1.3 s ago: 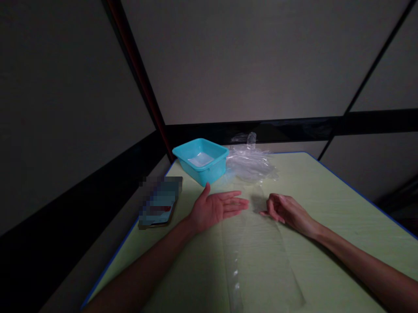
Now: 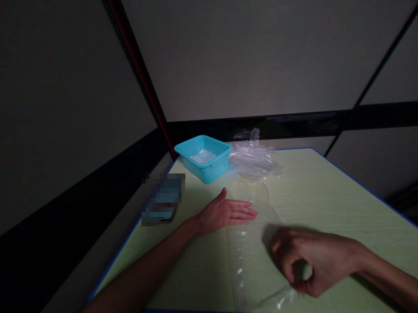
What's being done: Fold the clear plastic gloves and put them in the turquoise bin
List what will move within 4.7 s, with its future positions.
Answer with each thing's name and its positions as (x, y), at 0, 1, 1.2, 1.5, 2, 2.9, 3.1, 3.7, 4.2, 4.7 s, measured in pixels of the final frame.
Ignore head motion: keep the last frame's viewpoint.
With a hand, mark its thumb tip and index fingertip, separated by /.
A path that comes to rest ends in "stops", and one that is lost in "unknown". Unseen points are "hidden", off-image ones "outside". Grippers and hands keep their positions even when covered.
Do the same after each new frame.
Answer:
clear plastic glove: (258, 239) (256, 208) (257, 208) (254, 202) (256, 217) (255, 216) (255, 217) (253, 213) (251, 209) (252, 209)
left hand: (227, 187)/(254, 207) (245, 224)/(259, 214) (240, 207)/(258, 207) (237, 199)/(254, 201) (237, 199)/(253, 205) (238, 199)/(253, 205) (238, 199)/(252, 205) (240, 215)/(253, 202) (240, 212)/(248, 198) (236, 203)/(235, 185)
right hand: (302, 287)/(302, 298) (286, 201)/(284, 202) (301, 217)/(278, 209) (274, 214)/(273, 221) (274, 209)/(272, 215) (280, 223)/(268, 209) (279, 223)/(267, 212) (274, 211)/(269, 185) (272, 216)/(267, 186) (275, 215)/(267, 186)

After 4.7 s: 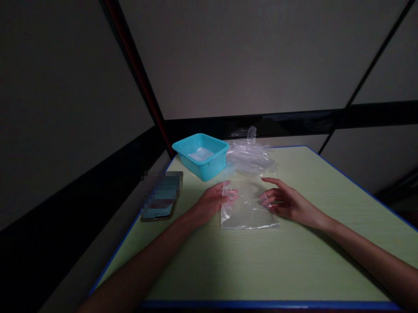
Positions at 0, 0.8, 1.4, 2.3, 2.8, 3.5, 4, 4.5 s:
left hand: (233, 199)/(232, 182) (226, 194)/(224, 172) (240, 219)/(245, 198) unknown
right hand: (270, 210)/(263, 182) (270, 204)/(263, 191) (269, 228)/(254, 199) (286, 202)/(287, 220) (286, 205)/(279, 223) (294, 210)/(282, 224) (290, 210)/(283, 224) (285, 227)/(285, 237)

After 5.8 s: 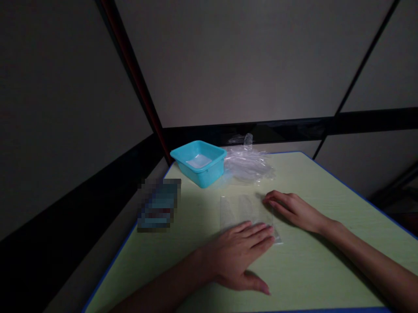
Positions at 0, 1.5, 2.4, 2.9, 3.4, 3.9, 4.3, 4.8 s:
clear plastic glove: (247, 217) (246, 219) (247, 219) (249, 220) (250, 219) (247, 218) (248, 213) (253, 243)
left hand: (275, 299)/(278, 241) (243, 233)/(240, 203) (243, 231)/(237, 200) (233, 248)/(231, 237) (233, 252)/(231, 238) (231, 249)/(231, 240) (227, 225)/(231, 228) (226, 209)/(222, 214)
right hand: (272, 203)/(265, 205) (250, 231)/(243, 204) (256, 231)/(247, 207) (284, 249)/(287, 252) (284, 241)/(283, 249) (278, 226)/(272, 229) (280, 214)/(281, 218) (271, 209)/(277, 212)

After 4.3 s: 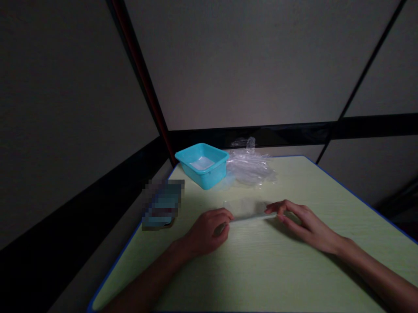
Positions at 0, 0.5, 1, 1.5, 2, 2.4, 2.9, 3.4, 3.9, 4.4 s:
clear plastic glove: (249, 215) (253, 244) (246, 236) (248, 228) (245, 227) stops
left hand: (227, 226)/(231, 229) (228, 210)/(223, 215) (227, 200)/(226, 203) (235, 193)/(238, 190) (214, 198)/(217, 202) (213, 199)/(216, 202) (256, 234)/(248, 199) (245, 243)/(239, 204) (225, 215)/(225, 196) (226, 206)/(237, 217)
right hand: (280, 217)/(281, 221) (271, 212)/(277, 214) (269, 220)/(276, 223) (277, 212)/(282, 218) (277, 233)/(245, 199) (269, 246)/(254, 201) (248, 237)/(244, 201) (248, 235)/(244, 203) (252, 226)/(246, 198) (261, 227)/(260, 233)

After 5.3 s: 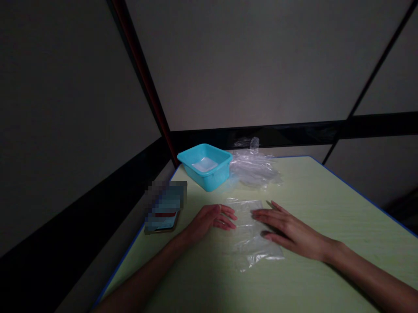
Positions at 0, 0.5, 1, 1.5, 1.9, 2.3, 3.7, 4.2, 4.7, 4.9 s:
clear plastic glove: (250, 232) (249, 233) (249, 232) (248, 232) (246, 232) (246, 232) (244, 213) stops
left hand: (223, 206)/(235, 215) (225, 206)/(236, 215) (225, 206)/(236, 216) (225, 206)/(236, 217) (227, 210)/(234, 219) (223, 207)/(225, 217) (222, 206)/(219, 202) (222, 207)/(219, 203) (222, 207)/(220, 203) (218, 203)/(216, 201)
right hand: (267, 239)/(252, 220) (287, 264)/(289, 270) (286, 256)/(288, 267) (281, 249)/(276, 253) (277, 238)/(267, 236) (276, 237)/(268, 235) (268, 207)/(265, 205) (256, 229)/(253, 200) stops

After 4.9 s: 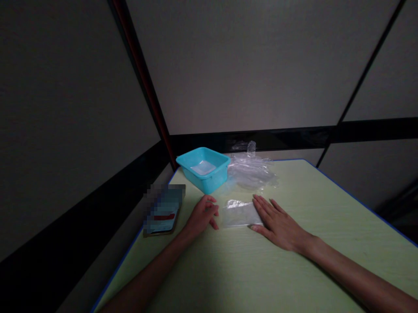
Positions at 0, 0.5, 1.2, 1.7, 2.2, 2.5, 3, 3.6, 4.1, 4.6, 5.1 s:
clear plastic glove: (242, 214) (243, 213) (244, 213) (245, 214) (244, 219) (246, 218) (245, 219) (244, 217) (243, 218) (243, 217) (248, 223)
left hand: (216, 205)/(214, 203) (275, 237)/(261, 205) (245, 226)/(236, 202) (237, 235)/(235, 202) (217, 209)/(222, 195) (251, 241)/(253, 215) (254, 249)/(260, 222) (257, 259)/(264, 230) (259, 264)/(264, 230) (259, 267)/(264, 230) (252, 262)/(250, 234)
right hand: (253, 229)/(251, 201) (254, 225)/(249, 203) (253, 226)/(251, 203) (266, 207)/(258, 193) (266, 214)/(262, 217) (267, 228)/(263, 230) (273, 229)/(270, 236) (278, 229)/(265, 234) (269, 232)/(270, 235) (268, 232)/(271, 237) (272, 238)/(266, 240)

